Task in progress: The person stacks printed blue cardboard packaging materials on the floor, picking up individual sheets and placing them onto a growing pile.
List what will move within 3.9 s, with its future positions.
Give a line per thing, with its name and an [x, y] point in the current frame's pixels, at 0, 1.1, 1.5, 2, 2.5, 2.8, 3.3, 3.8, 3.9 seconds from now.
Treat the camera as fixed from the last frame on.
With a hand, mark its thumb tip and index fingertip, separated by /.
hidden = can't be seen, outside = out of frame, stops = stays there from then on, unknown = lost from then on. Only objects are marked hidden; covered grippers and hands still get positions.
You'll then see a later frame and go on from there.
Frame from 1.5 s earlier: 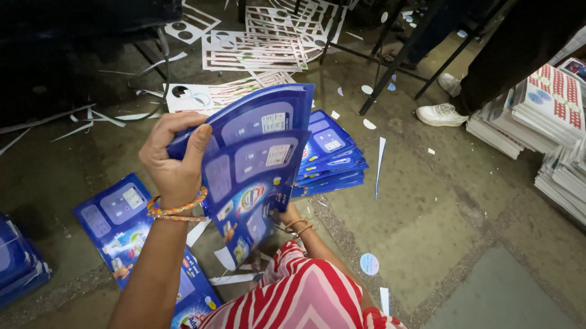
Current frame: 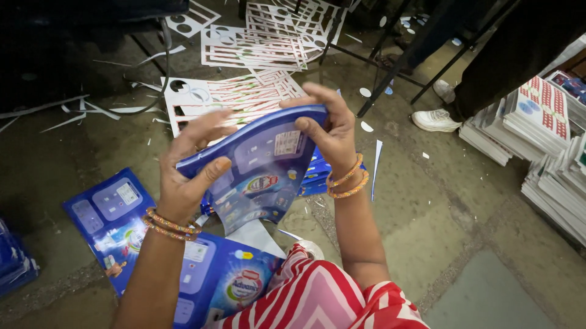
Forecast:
stack of blue printed packaging sheets: [256, 174] [256, 174] [257, 176] [262, 178] [269, 168] [261, 171] [255, 162] [252, 155] [255, 156]
single blue printed packaging sheet: [222, 279] [222, 279] [222, 279] [222, 279] [222, 279] [222, 279] [164, 281] [353, 195] [380, 165]
left hand: [230, 162]/[223, 132] [233, 188]/[220, 163] [244, 210]/[234, 194] [244, 181]/[232, 167] [231, 171]/[226, 164] [232, 171]/[228, 165] [233, 153]/[228, 147] [229, 149]/[223, 143] [230, 149]/[226, 145]
right hand: [296, 125]/[301, 96] [285, 139]/[290, 123] [287, 138]/[296, 123] [281, 152]/[292, 110] [273, 211]/[272, 196] [293, 234]/[294, 220] [247, 266]/[242, 257] [433, 217]/[434, 210] [439, 202]/[442, 196]

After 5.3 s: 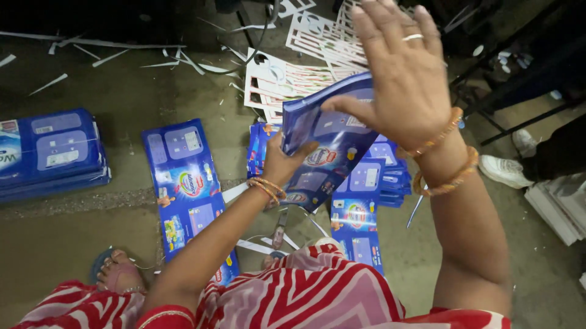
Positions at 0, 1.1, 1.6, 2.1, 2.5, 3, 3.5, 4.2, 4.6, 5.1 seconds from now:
stack of blue printed packaging sheets: [325, 146] [329, 140] [240, 136] [185, 133] [245, 157] [196, 210] [207, 208] [211, 210] stops
left hand: [318, 143]/[310, 128] [311, 133]/[300, 129] [237, 135]/[232, 126] [220, 125]/[196, 115] [171, 112]/[127, 111] [156, 154]/[149, 150] [179, 150]/[171, 150] [186, 194]/[174, 187] [188, 207]/[178, 201] [177, 182]/[173, 187]
right hand: [321, 117]/[350, 33] [337, 156]/[341, 151] [309, 189]/[308, 180] [314, 180]/[309, 170] [283, 233]/[277, 219] [248, 297]/[250, 288] [247, 290]/[245, 286] [250, 281]/[248, 278] [253, 280]/[248, 272] [258, 279]/[251, 271]

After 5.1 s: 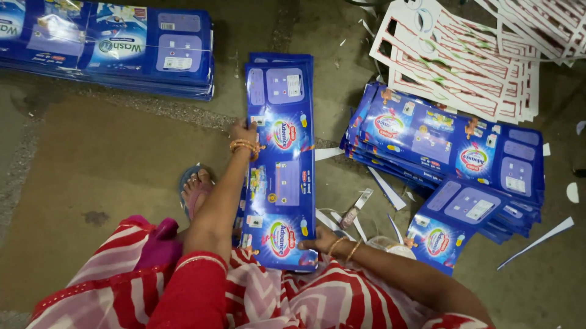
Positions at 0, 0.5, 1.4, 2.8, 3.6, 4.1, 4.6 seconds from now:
stack of blue printed packaging sheets: [280, 164] [279, 170] [279, 150] [284, 133] stops
left hand: [255, 122]/[250, 125] [250, 130]/[261, 141] [260, 98]/[249, 90] [264, 159]/[252, 151] [259, 176]/[254, 182] [265, 182]/[262, 187] [259, 182]/[254, 184]
right hand: [299, 247]/[295, 236] [302, 243]/[299, 223] [292, 221]/[292, 207] [305, 160]/[312, 161] [301, 195]/[314, 196] [301, 187]/[315, 183] [303, 178]/[313, 181]

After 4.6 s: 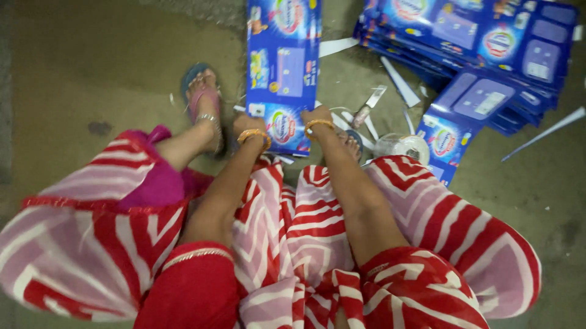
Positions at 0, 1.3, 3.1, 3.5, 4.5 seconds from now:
stack of blue printed packaging sheets: [283, 53] [261, 60] [261, 60] hidden hidden
single blue printed packaging sheet: [447, 137] [445, 174] [307, 34] [259, 54] [258, 45]
left hand: [254, 118]/[249, 120] [290, 88]/[290, 70] [282, 145]/[278, 140] [257, 148]/[252, 147] [255, 175]/[263, 153]
right hand: [303, 112]/[315, 115] [479, 123]/[480, 112] unknown

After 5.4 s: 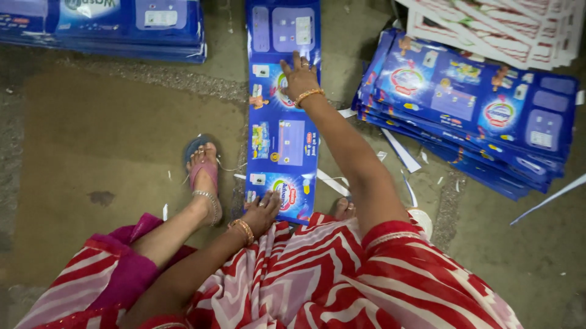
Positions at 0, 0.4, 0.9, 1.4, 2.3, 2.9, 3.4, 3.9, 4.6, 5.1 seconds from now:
stack of blue printed packaging sheets: [465, 96] [465, 96] [465, 96] [468, 102] [405, 129] [407, 123] [429, 136] [424, 174] [563, 159] outside
left hand: [270, 216]/[280, 197] [273, 214]/[274, 198] [266, 203]/[271, 193] [261, 200]/[270, 189] [338, 139]/[347, 145] [335, 152]/[334, 150] [366, 189]/[363, 181] [334, 115]/[355, 140] [485, 118]/[482, 93] [477, 138]/[478, 102]
right hand: [283, 91]/[282, 59] [384, 111]/[382, 103] [379, 124]/[388, 97] [397, 105]/[397, 97] [341, 165]/[339, 152] [417, 160]/[388, 168] [440, 152]/[439, 148] [459, 174]/[460, 161] [516, 145]/[528, 127] [524, 132]/[544, 123]

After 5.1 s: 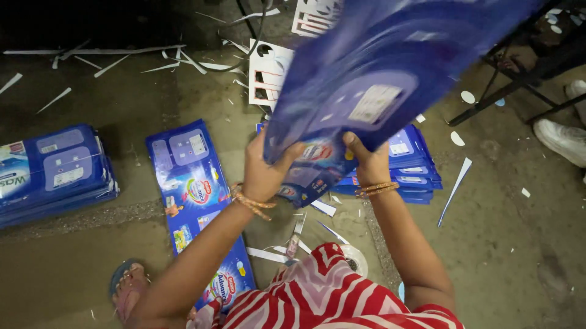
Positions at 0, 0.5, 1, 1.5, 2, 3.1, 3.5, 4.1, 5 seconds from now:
stack of blue printed packaging sheets: [334, 128] [286, 129] [304, 130] [302, 126] [297, 133] [285, 139] [299, 144] [302, 135] [322, 149]
left hand: [300, 145]/[292, 129] [261, 155]/[251, 147] [284, 166]/[250, 129] [274, 143]/[261, 141] [266, 157]/[250, 126] [246, 131]/[231, 118] [262, 143]/[245, 124] [283, 187]/[264, 174] [294, 201]/[259, 180]
right hand: [347, 136]/[356, 127] [311, 146]/[314, 140] [325, 141]/[336, 117] [312, 145]/[316, 134] [336, 144]/[339, 118] [304, 180]/[306, 172] [305, 183]/[315, 174] [317, 172]/[322, 172] [333, 173]/[339, 167]

